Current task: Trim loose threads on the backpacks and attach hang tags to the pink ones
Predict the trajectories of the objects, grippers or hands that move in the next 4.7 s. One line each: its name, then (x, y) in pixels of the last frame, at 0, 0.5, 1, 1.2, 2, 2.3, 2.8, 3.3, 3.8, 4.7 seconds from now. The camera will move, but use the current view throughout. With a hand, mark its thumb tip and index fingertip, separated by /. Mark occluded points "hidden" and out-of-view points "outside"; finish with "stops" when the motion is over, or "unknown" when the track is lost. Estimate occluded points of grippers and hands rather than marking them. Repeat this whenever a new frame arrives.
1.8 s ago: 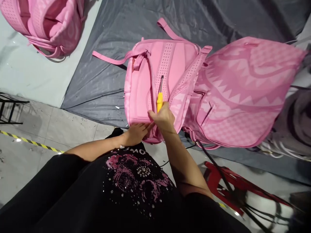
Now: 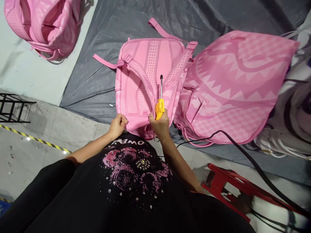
yellow corded heat tool: (160, 107) (161, 104) (159, 106) (160, 106) (159, 106) (160, 106) (122, 102) (165, 93) (167, 92) (177, 142)
left hand: (126, 120)/(126, 120) (109, 128)/(109, 129) (130, 121)/(130, 122) (130, 120)/(130, 121) (130, 125)/(133, 128) (133, 123)/(134, 126) (137, 118)/(137, 119) (139, 119)/(140, 120) (100, 144)/(96, 144) (143, 112)/(144, 118)
right hand: (151, 114)/(158, 108) (151, 114)/(158, 108) (150, 113)/(157, 108) (150, 114)/(157, 108) (150, 113)/(157, 108) (149, 112)/(157, 108) (126, 112)/(124, 107) (162, 102)/(168, 90) (164, 102)/(169, 88) (174, 145)/(177, 136)

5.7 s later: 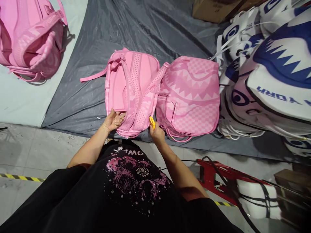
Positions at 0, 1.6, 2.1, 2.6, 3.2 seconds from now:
yellow corded heat tool: (152, 122) (141, 146) (142, 147) (144, 146) (145, 147)
left hand: (114, 106)/(120, 113) (130, 128)/(128, 114) (126, 127)/(123, 117) (125, 114)/(126, 113) (100, 141)/(96, 132)
right hand: (150, 127)/(154, 123) (140, 151)/(142, 151) (142, 153)/(144, 149) (144, 150)/(144, 146) (145, 151)/(146, 148)

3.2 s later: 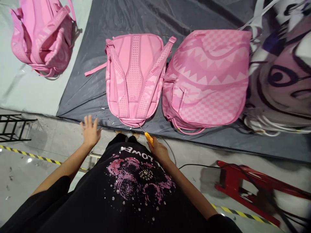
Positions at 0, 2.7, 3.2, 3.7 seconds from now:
pink backpack with padded straps: (135, 78) (129, 88) (125, 81) (123, 81)
yellow corded heat tool: (149, 138) (154, 122) (124, 110) (160, 98)
left hand: (104, 129)/(101, 121) (123, 82)/(121, 90) (116, 58)/(115, 70) (111, 58)/(108, 74)
right hand: (148, 142)/(150, 140) (151, 123)/(151, 121) (125, 111)/(128, 115) (157, 99)/(163, 101)

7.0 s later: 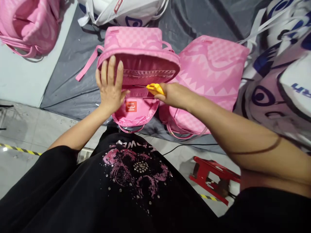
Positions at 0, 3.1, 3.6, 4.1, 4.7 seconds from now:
pink backpack with padded straps: (136, 76) (97, 87) (119, 91) (124, 95) (120, 95)
yellow corded heat tool: (155, 89) (131, 91) (155, 85) (139, 81) (168, 74)
left hand: (131, 92)/(125, 74) (100, 119)/(106, 108) (105, 94)/(99, 82) (94, 96)/(104, 106) (118, 115)/(114, 99)
right hand: (151, 98)/(156, 92) (126, 90)/(130, 95) (150, 83)/(152, 87) (133, 84)/(139, 89) (159, 78)/(167, 82)

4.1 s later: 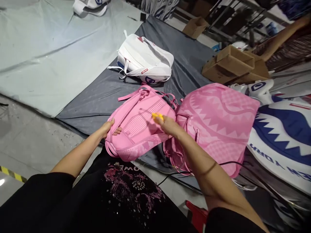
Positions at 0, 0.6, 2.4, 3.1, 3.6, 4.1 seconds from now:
pink backpack with padded straps: (140, 123) (140, 123) (144, 117) (148, 115) stops
yellow corded heat tool: (157, 117) (180, 119) (139, 163) (141, 153) (139, 161) (121, 174)
left hand: (114, 117)/(121, 128) (134, 139)/(133, 125) (120, 116)/(124, 120) (121, 111)/(130, 121) (119, 109)/(130, 121) (120, 108)/(131, 120)
right hand: (154, 118)/(155, 122) (174, 120)/(177, 123) (136, 166)/(139, 170) (138, 153)/(140, 157) (136, 162)/(138, 164) (117, 177)/(119, 179)

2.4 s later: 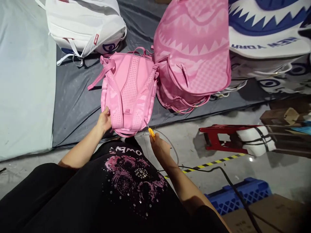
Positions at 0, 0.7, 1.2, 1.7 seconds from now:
yellow corded heat tool: (152, 133) (148, 125) (151, 131) (144, 152)
left hand: (108, 107)/(113, 108) (105, 103)/(120, 106) (102, 101)/(119, 105) (103, 100)/(120, 103)
right hand: (151, 137)/(156, 138) (146, 126)/(149, 128) (149, 134)/(152, 134) (142, 155)/(144, 156)

